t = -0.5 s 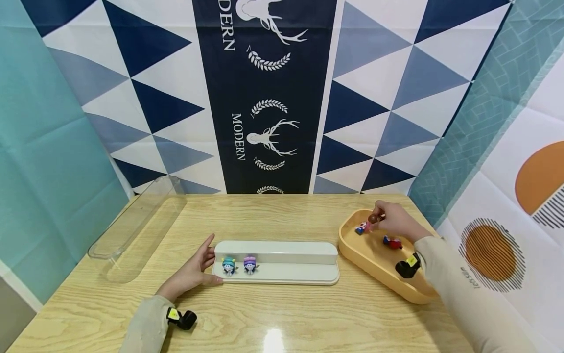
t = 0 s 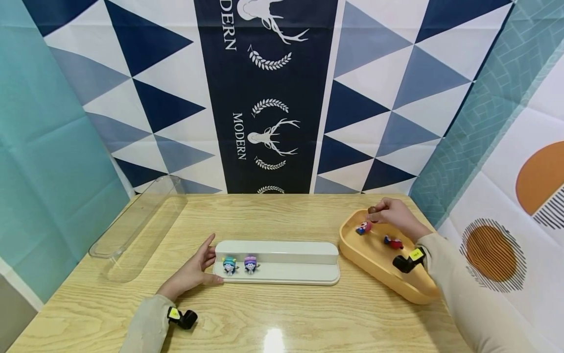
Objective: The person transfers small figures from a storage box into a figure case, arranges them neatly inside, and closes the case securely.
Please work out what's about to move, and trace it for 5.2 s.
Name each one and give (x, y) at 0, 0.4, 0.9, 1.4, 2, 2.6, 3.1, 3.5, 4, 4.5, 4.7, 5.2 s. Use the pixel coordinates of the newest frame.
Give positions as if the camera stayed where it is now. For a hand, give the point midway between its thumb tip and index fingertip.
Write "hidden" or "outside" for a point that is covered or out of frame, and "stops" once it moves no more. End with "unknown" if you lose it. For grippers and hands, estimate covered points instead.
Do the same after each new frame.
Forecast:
brown-haired figurine: (373, 212) (371, 215) (367, 217) (353, 216) (338, 222) (324, 233) (310, 240) (300, 245) (287, 254) (275, 262) stops
right hand: (380, 215) (379, 213) (375, 214) (363, 214) (346, 217) (334, 230) (319, 239) (309, 244) (297, 254) (285, 262) (280, 264) (278, 267)

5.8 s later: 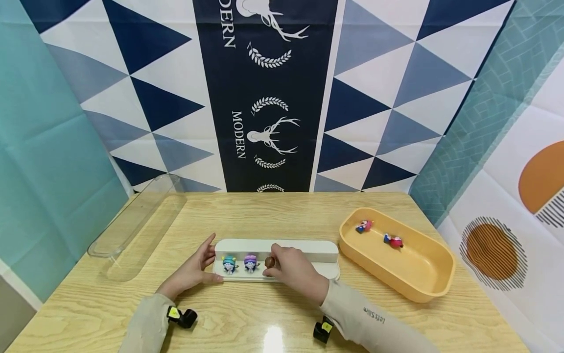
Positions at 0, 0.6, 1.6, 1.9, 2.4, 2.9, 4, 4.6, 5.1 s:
right hand: (276, 269) (280, 264) (304, 250) (316, 240) (337, 226) (355, 216) (372, 219) (373, 228) (371, 229)

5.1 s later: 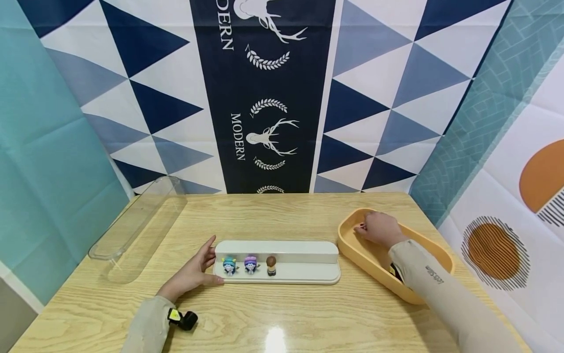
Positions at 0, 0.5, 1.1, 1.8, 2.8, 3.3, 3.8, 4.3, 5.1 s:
pink-haired figurine: (361, 227) (361, 226) (359, 226) (361, 222) (357, 207) (354, 207) (347, 209) (339, 215) (325, 228)
right hand: (371, 229) (368, 229) (369, 230) (371, 222) (369, 203) (365, 205) (360, 209) (352, 214) (336, 228)

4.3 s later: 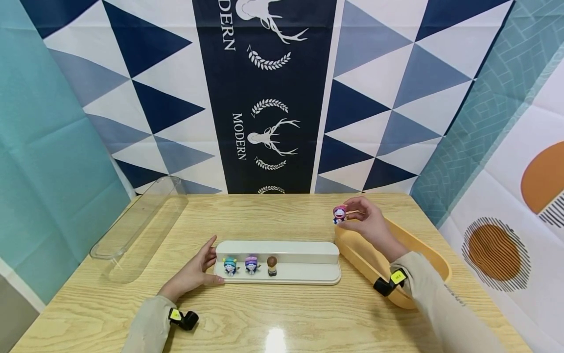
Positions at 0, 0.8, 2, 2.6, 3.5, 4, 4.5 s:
pink-haired figurine: (339, 215) (325, 227) (301, 252) (294, 262) stops
right hand: (352, 214) (336, 228) (313, 253) (305, 264) (304, 269) (305, 265) (304, 261)

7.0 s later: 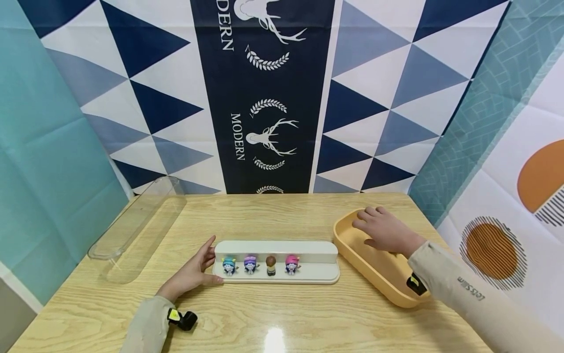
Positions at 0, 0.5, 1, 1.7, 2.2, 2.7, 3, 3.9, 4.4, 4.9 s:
black-and-red-haired figurine: (390, 245) (390, 245) (388, 246) (383, 239) (375, 228) (370, 222) (368, 221) (362, 221) (348, 227) (336, 240)
right hand: (370, 236) (387, 240) (396, 243) (391, 241) (382, 232) (378, 222) (377, 218) (370, 213) (356, 219) (343, 232)

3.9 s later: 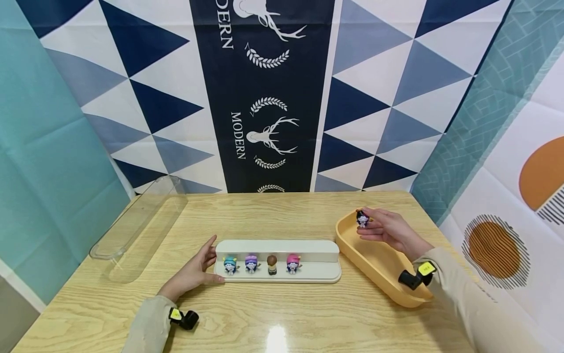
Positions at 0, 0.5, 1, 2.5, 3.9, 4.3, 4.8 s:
black-and-red-haired figurine: (363, 220) (349, 226) (337, 239) (318, 264) stops
right hand: (371, 212) (358, 218) (344, 231) (326, 259) (327, 260) (329, 259) (339, 266)

